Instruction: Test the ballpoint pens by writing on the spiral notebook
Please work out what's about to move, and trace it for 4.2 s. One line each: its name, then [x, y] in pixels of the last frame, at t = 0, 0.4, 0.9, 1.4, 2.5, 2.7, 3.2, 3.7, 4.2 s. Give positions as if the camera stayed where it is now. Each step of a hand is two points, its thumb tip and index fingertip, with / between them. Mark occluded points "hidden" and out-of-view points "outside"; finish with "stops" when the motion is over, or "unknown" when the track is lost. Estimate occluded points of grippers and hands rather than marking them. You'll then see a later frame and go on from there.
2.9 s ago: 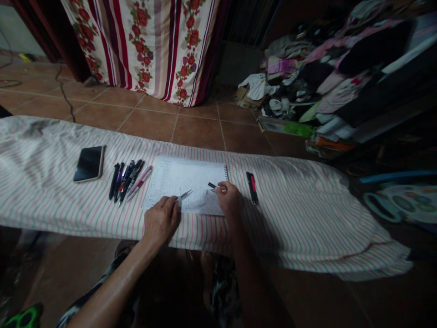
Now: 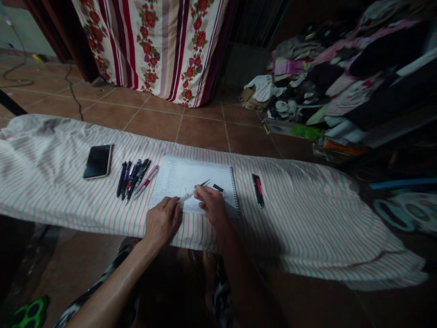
thin ink refill with black tip: [199, 187] [206, 184] [194, 187] [187, 176] [187, 176] [187, 176] [187, 176] [196, 188] [197, 191]
right hand: [198, 186]/[195, 190] [202, 183]/[201, 186] [189, 189]/[193, 188] [191, 187]/[193, 187] [186, 194]/[185, 197] [187, 193]/[186, 197] [189, 192]/[188, 196] [190, 193]/[189, 197] [187, 191]/[187, 199]

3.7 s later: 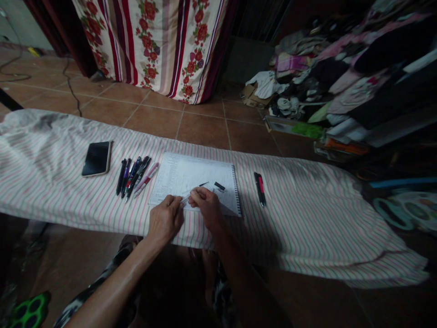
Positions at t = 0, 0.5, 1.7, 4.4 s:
left hand: [182, 205]/[182, 205] [181, 203]/[182, 196] [182, 204]/[183, 198] [177, 204]/[178, 198]
right hand: [191, 191]/[190, 196] [188, 190]/[189, 198] [190, 191]/[190, 196] [158, 239]/[157, 231]

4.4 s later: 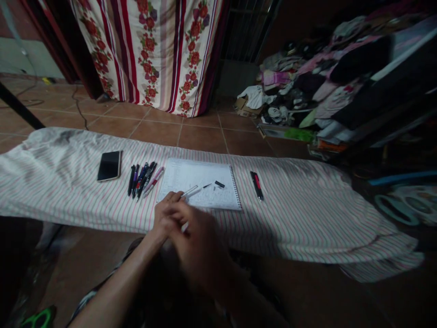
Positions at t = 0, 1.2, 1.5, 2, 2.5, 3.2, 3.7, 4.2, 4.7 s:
short clear pen tube section: [193, 188] [197, 193] [197, 195] [196, 194] [198, 193] [206, 192] [211, 191] [207, 195] [205, 195]
left hand: [182, 199]/[183, 194] [189, 203]/[189, 199] [190, 203]/[190, 199] [189, 203]/[188, 199] [189, 203]/[188, 200] [190, 203]/[189, 199] [189, 202]/[189, 195] [191, 201]/[191, 198] [184, 200]/[188, 193]
right hand: [171, 214]/[170, 211] [200, 191]/[200, 189] [199, 192]/[200, 197] [200, 191]/[200, 189] [202, 193]/[202, 193] [209, 194]/[207, 191] [215, 192]/[213, 190] [211, 196]/[209, 195] [212, 197]/[208, 194]

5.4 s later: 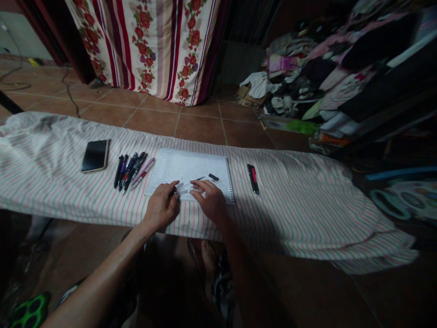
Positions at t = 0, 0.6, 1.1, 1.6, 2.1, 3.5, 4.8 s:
short clear pen tube section: [196, 190] [192, 189] [193, 187] [199, 189] [199, 189] [211, 178] [216, 176]
right hand: [192, 191]/[190, 184] [192, 190]/[190, 187] [192, 187]/[190, 186] [212, 180]/[209, 176] [218, 182]/[214, 180] [211, 181]/[207, 177] [224, 170]/[217, 173]

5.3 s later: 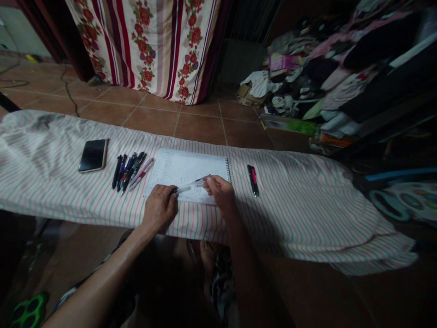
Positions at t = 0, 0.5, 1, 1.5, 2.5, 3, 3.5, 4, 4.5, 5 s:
short clear pen tube section: [203, 180] [194, 185] [194, 186] [193, 187] [187, 193] stops
right hand: [207, 178]/[202, 180] [202, 180]/[198, 183] [202, 181]/[196, 183] [201, 184]/[195, 184] [194, 194]/[191, 192] [193, 192]/[191, 191] [192, 194]/[190, 192] [192, 193]/[189, 192] [192, 194]/[189, 196] [190, 195]/[186, 192]

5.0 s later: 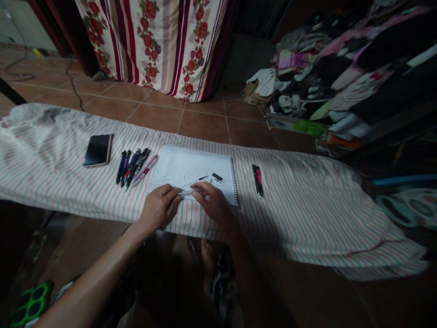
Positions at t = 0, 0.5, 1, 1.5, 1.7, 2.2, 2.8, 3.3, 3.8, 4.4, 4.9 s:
clear pen barrel: [182, 193] [181, 194] [181, 195] [182, 195] [182, 195] [181, 194] [181, 193] [182, 192] [181, 193] [182, 189] [176, 185]
short clear pen tube section: [190, 192] [190, 193] [193, 193] [190, 195] [190, 195] [189, 194] [189, 193] [192, 191] [192, 190] [193, 185] [184, 179]
left hand: [180, 197]/[182, 192] [179, 197]/[181, 195] [179, 197]/[181, 195] [180, 199]/[183, 195] [180, 198]/[183, 195] [179, 196]/[181, 193] [178, 196]/[180, 194] [178, 196]/[180, 194] [178, 195]/[180, 194] [176, 192]/[177, 191] [171, 189]/[172, 188]
right hand: [194, 193]/[190, 190] [192, 193]/[187, 193] [193, 194]/[188, 193] [192, 190]/[194, 204] [192, 191]/[190, 196] [193, 191]/[194, 199] [192, 192]/[191, 193] [193, 193]/[190, 190] [192, 191]/[190, 184] [203, 185]/[201, 178] [200, 185]/[193, 181]

